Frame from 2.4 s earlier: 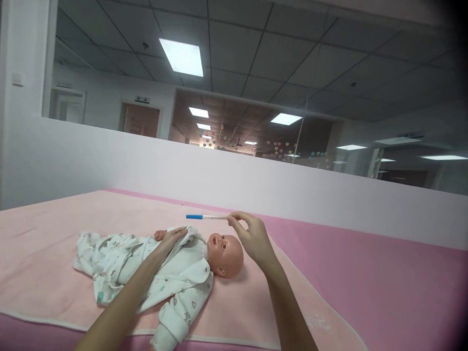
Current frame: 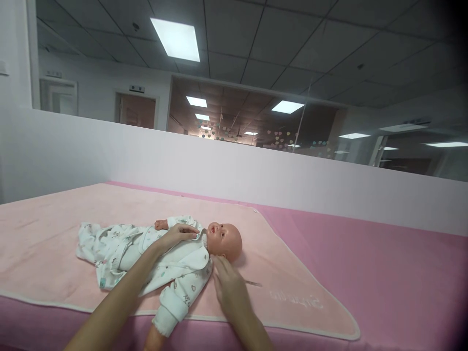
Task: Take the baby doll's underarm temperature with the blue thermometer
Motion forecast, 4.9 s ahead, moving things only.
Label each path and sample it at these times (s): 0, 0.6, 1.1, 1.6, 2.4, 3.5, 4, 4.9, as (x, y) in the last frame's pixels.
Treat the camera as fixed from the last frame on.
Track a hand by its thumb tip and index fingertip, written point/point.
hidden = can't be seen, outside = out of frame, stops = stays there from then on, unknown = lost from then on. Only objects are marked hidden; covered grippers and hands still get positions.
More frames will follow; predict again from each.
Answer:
left hand: (198, 236)/(200, 233) (194, 231)/(197, 229) (194, 235)/(197, 234) (195, 234)/(197, 235) (192, 235)/(193, 237) (195, 234)/(198, 230) (191, 228)/(196, 228) (176, 237)/(181, 229)
right hand: (223, 271)/(213, 257) (195, 234)/(191, 232) (197, 237)/(191, 235) (198, 237)/(193, 233) (196, 239)/(191, 235) (197, 240)/(193, 236) (193, 239)/(186, 232) (181, 242)/(180, 243)

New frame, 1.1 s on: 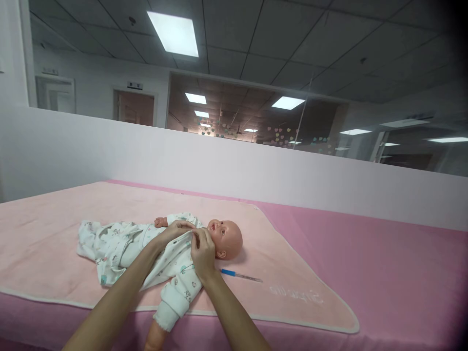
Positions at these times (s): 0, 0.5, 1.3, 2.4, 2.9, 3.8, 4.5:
left hand: (194, 231)/(197, 230) (195, 231)/(197, 231) (192, 232)/(193, 234) (195, 231)/(198, 227) (191, 224)/(196, 225) (176, 234)/(181, 226) (175, 231)/(181, 225)
right hand: (197, 234)/(191, 232) (198, 234)/(193, 230) (196, 235)/(191, 232) (197, 237)/(193, 233) (193, 236)/(186, 229) (181, 239)/(180, 239) (179, 237)/(176, 236)

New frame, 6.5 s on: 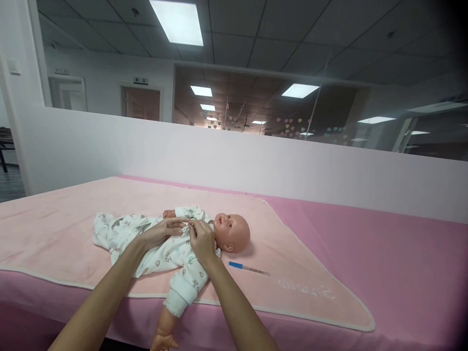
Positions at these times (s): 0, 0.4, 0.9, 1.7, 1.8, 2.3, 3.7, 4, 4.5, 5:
left hand: (184, 231)/(191, 218) (183, 229)/(191, 218) (184, 230)/(191, 218) (183, 228)/(190, 218) (183, 228)/(190, 218) (184, 227)/(190, 217) (169, 241)/(168, 240) (170, 238)/(169, 238) (166, 239)/(169, 241) (169, 235)/(171, 236)
right hand: (192, 224)/(187, 225) (193, 224)/(190, 223) (193, 224)/(190, 224) (186, 230)/(184, 228) (185, 229)/(184, 228) (185, 228)/(185, 225) (173, 235)/(172, 236) (176, 236)/(170, 235) (174, 234)/(169, 232) (177, 228)/(174, 230)

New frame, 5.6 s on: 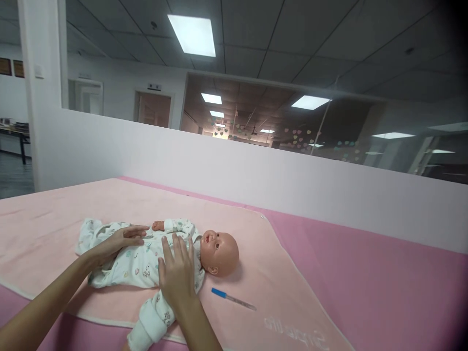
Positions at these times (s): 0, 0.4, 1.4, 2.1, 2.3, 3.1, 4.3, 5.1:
thermometer with blue cap: (233, 298) (233, 301) (244, 191) (227, 292) (228, 290) (223, 290) stops
left hand: (143, 241)/(149, 229) (125, 224)/(135, 214) (124, 226)/(134, 214) (176, 228)/(177, 230) (189, 246)/(190, 244) (183, 251)/(189, 246) (179, 244)/(182, 245) (180, 246)/(183, 246)
right hand: (164, 259)/(164, 240) (251, 309)/(247, 307) (229, 197)/(244, 213) (244, 279)/(249, 297) (245, 282)/(251, 294) (186, 248)/(179, 238) (186, 247)/(179, 237) (186, 247)/(179, 245)

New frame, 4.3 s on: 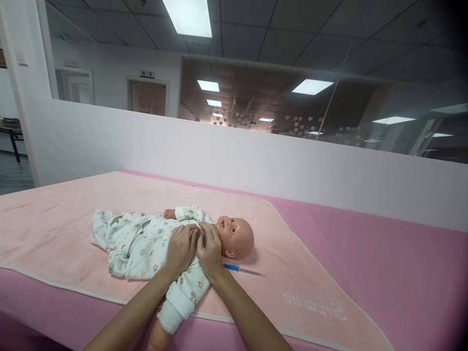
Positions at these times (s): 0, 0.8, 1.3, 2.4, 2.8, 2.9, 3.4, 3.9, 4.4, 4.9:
left hand: (196, 230)/(198, 231) (196, 233)/(199, 233) (197, 234)/(199, 230) (195, 231)/(197, 226) (192, 233)/(196, 228) (190, 235)/(195, 230) (184, 235)/(189, 233) (186, 235)/(188, 234) (187, 235)/(185, 234) (183, 233)/(186, 231)
right hand: (204, 232)/(196, 223) (203, 233)/(197, 231) (204, 233)/(198, 231) (202, 233)/(193, 229) (201, 235)/(196, 229) (201, 236)/(196, 230) (207, 236)/(202, 230) (204, 236)/(199, 229) (194, 236)/(189, 236) (190, 237)/(186, 233)

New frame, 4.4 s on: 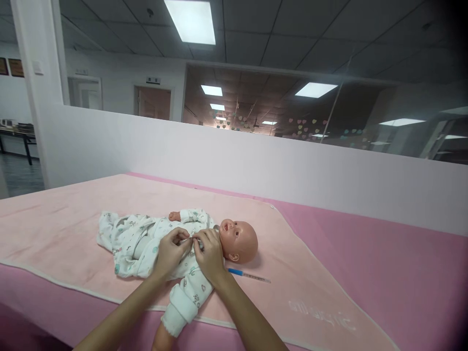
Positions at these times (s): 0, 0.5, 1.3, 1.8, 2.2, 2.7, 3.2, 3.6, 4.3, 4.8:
left hand: (191, 237)/(189, 237) (187, 236)/(190, 233) (186, 236)/(190, 234) (188, 239)/(190, 233) (188, 236)/(187, 227) (190, 240)/(192, 234) (173, 238)/(178, 239) (173, 238)/(178, 235) (172, 246)/(180, 241) (171, 245)/(177, 243)

